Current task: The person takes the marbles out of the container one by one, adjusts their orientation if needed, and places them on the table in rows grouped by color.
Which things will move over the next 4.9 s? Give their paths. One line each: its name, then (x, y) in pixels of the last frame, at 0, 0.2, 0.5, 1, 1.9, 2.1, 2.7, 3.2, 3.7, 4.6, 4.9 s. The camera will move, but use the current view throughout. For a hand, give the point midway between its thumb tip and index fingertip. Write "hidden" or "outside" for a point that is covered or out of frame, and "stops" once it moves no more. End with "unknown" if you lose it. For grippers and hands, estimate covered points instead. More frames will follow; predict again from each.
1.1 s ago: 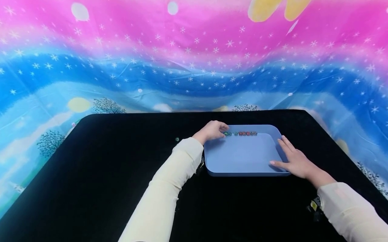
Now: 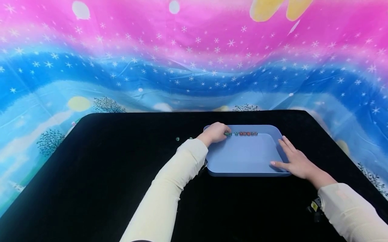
green glass marble: (226, 133) (226, 133) (225, 133) (224, 134) (225, 134) (225, 134) (225, 136) (217, 138) (206, 139) (184, 137) (178, 136)
left hand: (232, 134) (231, 134) (229, 133) (228, 134) (229, 134) (229, 134) (228, 137) (220, 139) (210, 139) (186, 138) (180, 136)

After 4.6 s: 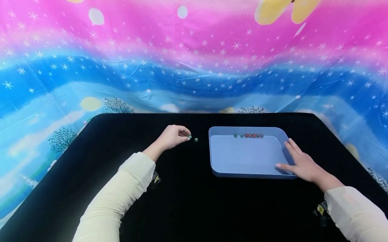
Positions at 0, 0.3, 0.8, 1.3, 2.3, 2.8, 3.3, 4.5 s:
green glass marble: (190, 136) (183, 136) (175, 135) (170, 135) stops
left hand: (192, 137) (186, 136) (178, 134) (171, 136) (171, 138) (171, 139) (169, 137) (187, 134)

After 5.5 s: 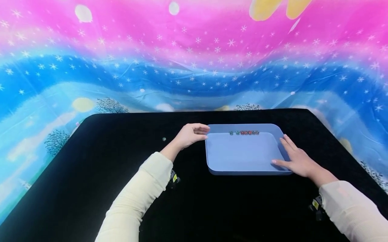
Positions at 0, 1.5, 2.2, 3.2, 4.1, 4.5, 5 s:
left hand: (210, 133) (234, 132) (235, 132) (236, 134) (232, 131) (232, 133) (233, 136)

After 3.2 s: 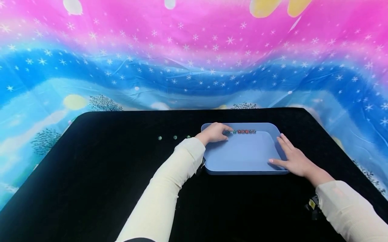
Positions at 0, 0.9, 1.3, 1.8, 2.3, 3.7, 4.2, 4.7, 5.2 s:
green glass marble: (228, 132) (225, 132) (225, 133) (225, 135) (226, 137) (220, 139) (208, 143) (197, 148) (184, 147)
left hand: (233, 135) (230, 132) (229, 134) (230, 137) (230, 136) (223, 139) (211, 144) (200, 149) (187, 148)

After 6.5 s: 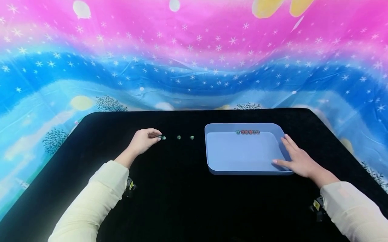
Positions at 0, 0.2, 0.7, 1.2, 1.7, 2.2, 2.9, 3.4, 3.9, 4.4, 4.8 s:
green glass marble: (161, 137) (156, 137) (151, 137) stops
left hand: (162, 137) (159, 137) (153, 136) (151, 137) (152, 138) (152, 138) (152, 137) (150, 132) (156, 133) (168, 132) (181, 132)

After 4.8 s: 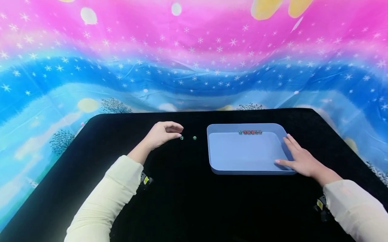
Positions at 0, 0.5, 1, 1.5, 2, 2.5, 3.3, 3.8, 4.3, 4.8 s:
left hand: (183, 132) (199, 133) (213, 133) (226, 131) (231, 129) (237, 129) (246, 124) (246, 122) (246, 127) (246, 131)

